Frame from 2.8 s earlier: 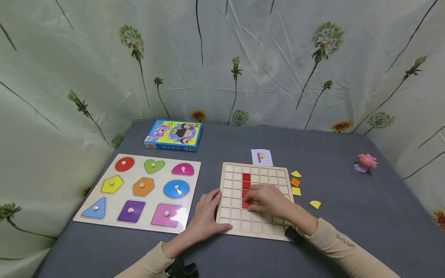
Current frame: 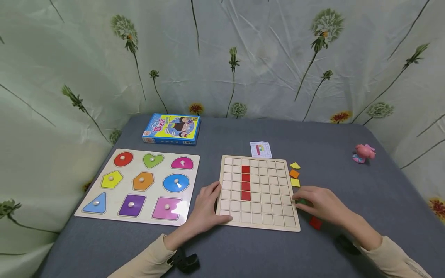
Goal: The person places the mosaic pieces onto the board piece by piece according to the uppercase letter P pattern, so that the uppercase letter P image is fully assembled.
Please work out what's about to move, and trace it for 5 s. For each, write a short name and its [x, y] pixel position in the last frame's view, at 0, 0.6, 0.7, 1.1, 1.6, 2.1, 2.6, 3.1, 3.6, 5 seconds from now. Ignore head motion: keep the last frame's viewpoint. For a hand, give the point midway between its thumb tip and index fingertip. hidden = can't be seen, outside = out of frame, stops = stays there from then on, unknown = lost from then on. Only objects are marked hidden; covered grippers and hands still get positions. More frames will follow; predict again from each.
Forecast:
red square tile: [316, 223] [316, 223] [316, 223] [316, 223] [317, 223] [313, 220] [306, 216] [296, 212] [284, 208] [263, 203]
right hand: [293, 206] [303, 211] [305, 212] [309, 219] [315, 227] [313, 225] [304, 220] [295, 216] [283, 212] [260, 207]

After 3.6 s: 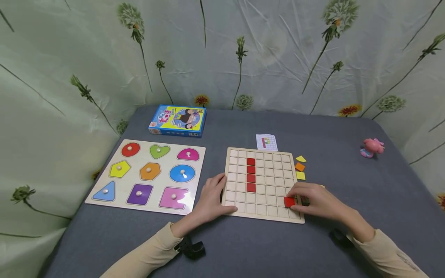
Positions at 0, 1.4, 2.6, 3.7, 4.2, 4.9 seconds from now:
red square tile: [289, 202] [268, 196] [253, 197] stops
right hand: [288, 206] [265, 200] [252, 200] [250, 198] [259, 192] [273, 187]

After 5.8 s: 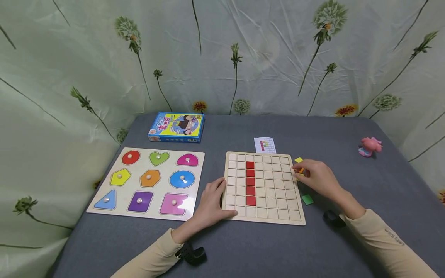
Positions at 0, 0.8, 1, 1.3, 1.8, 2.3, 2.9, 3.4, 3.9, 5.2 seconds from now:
orange square tile: [298, 170] [298, 168] [299, 168] [298, 168] [298, 167] [298, 167] [299, 165] [294, 165] [288, 164] [272, 164]
right hand: [292, 174] [300, 170] [300, 170] [299, 170] [299, 170] [299, 170] [300, 167] [295, 166] [289, 165] [271, 166]

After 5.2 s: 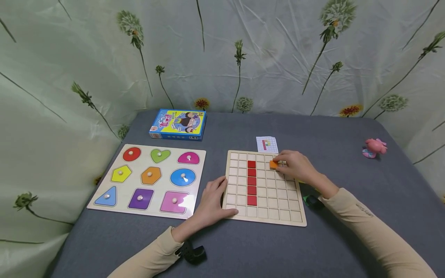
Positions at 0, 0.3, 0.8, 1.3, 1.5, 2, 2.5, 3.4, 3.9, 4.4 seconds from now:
orange square tile: [274, 164] [271, 165] [266, 166] [262, 165] stops
right hand: [274, 166] [270, 165] [265, 166] [260, 166] [259, 166] [263, 166] [277, 170] [292, 180] [297, 185] [301, 191]

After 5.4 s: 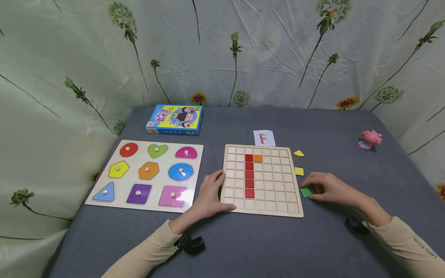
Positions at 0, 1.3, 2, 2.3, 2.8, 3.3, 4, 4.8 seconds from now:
green square tile: [306, 192] [300, 183] [290, 178] [284, 176] [275, 174] [269, 173] [263, 175] [259, 175]
right hand: [304, 195] [299, 186] [288, 181] [282, 178] [273, 176] [266, 175] [260, 178] [257, 178]

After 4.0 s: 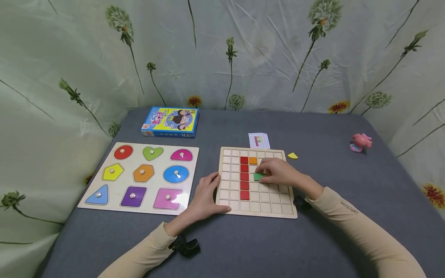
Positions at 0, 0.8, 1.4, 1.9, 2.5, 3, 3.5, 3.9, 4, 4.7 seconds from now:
right hand: [255, 179] [252, 180] [256, 175] [271, 170] [288, 161] [293, 157] [292, 156] [294, 157] [295, 156] [294, 160]

